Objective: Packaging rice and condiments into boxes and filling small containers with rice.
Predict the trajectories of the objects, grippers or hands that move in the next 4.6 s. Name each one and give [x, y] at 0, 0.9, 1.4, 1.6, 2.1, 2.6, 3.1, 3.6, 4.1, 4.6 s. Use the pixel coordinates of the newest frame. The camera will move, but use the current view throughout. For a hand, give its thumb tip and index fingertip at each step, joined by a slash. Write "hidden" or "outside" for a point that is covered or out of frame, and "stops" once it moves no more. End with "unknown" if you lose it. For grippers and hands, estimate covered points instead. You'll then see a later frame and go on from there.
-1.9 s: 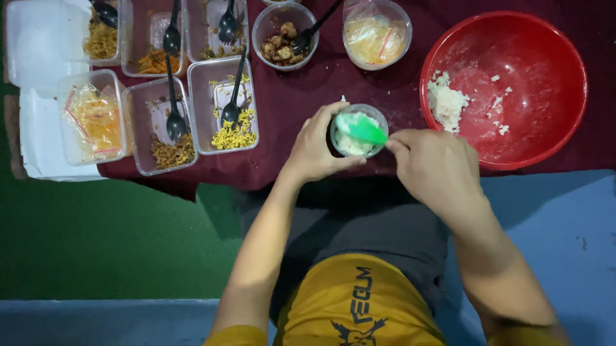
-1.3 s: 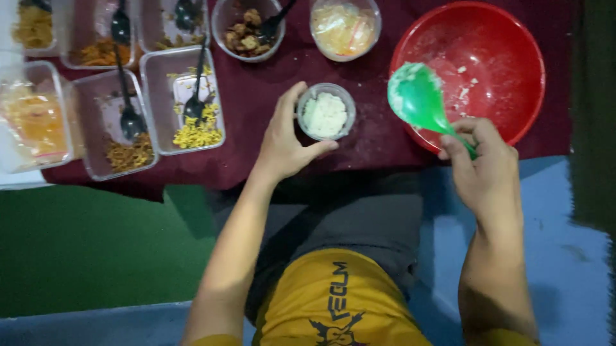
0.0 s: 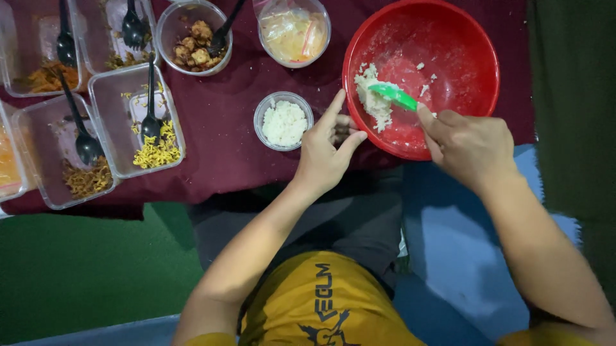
green plastic rice spoon: [398, 97] [414, 99] [301, 115] [287, 117] [286, 110] [293, 121] [304, 133] [295, 128] [289, 121] [295, 125]
left hand: [363, 135]/[341, 88] [309, 149]/[281, 125] [290, 161]/[248, 96] [288, 157]/[250, 100] [292, 159]/[252, 99] [291, 158]/[253, 101] [288, 157]/[260, 102] [291, 157]/[260, 103] [292, 156]/[265, 100] [291, 158]/[266, 103]
right hand: [426, 127]/[420, 110] [441, 117]/[433, 109] [324, 137]/[318, 124] [316, 141]/[307, 132] [316, 137]/[309, 127] [312, 137]/[317, 128] [326, 138]/[335, 144] [315, 127]/[321, 135] [308, 112]/[316, 116] [317, 124]/[319, 126]

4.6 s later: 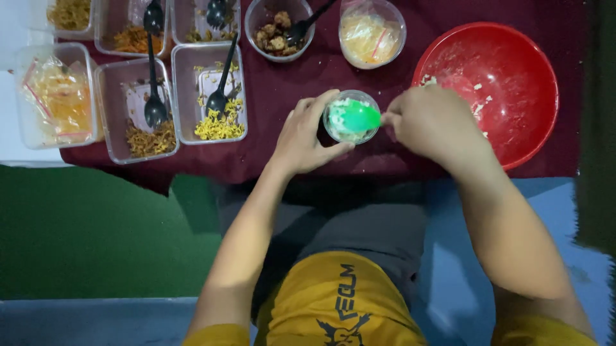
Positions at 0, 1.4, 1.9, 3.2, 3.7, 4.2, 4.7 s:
green plastic rice spoon: [364, 118] [371, 125] [366, 125] [355, 120] [351, 118] [349, 125] [357, 124]
small clear plastic cup of rice: [350, 117] [353, 119] [353, 118] [338, 117] stops
left hand: [352, 149]/[338, 93] [352, 157]/[336, 89] [365, 151]/[337, 92] [343, 150]/[329, 91] stops
right hand: [387, 119]/[386, 123] [395, 138]/[391, 129] [391, 137]/[390, 133] [382, 124]/[380, 123] [376, 121]/[374, 123] [371, 133]/[366, 132] [386, 129]/[380, 130]

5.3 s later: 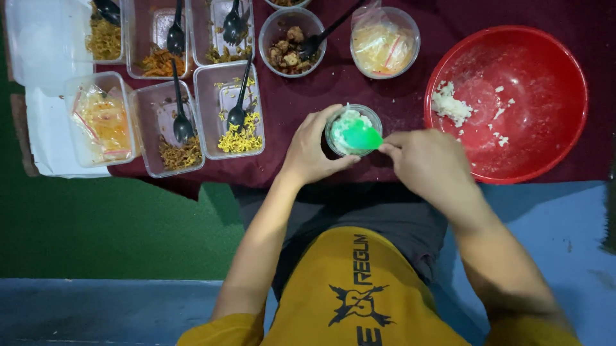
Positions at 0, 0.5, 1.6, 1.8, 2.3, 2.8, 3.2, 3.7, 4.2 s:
green plastic rice spoon: [366, 137] [372, 126] [379, 131] [379, 130] [379, 137] [367, 133] [365, 136] [373, 134] [376, 133]
right hand: [388, 149]/[386, 148] [397, 140]/[394, 132] [396, 145]/[398, 136] [396, 147]/[398, 135] [402, 152]/[405, 150] [385, 147]/[388, 157] [385, 147]/[384, 151] [390, 146]/[390, 139] [396, 144]/[396, 135]

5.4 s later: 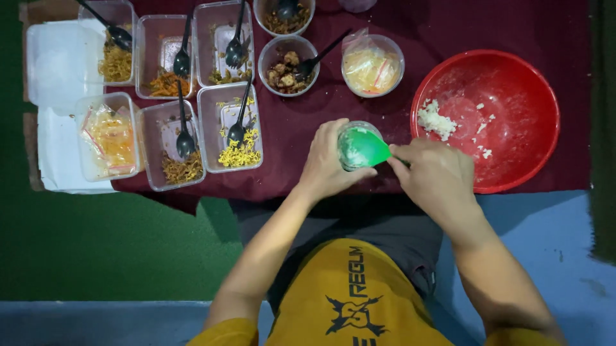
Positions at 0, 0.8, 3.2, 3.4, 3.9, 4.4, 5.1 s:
left hand: [374, 175]/[347, 120] [367, 178]/[343, 121] [361, 183]/[349, 126] stops
right hand: [394, 162]/[391, 155] [388, 164]/[385, 158] [539, 276]/[546, 257] [493, 225]/[506, 200] [403, 157]/[402, 152] [403, 165]/[391, 165] [389, 172]/[387, 167]

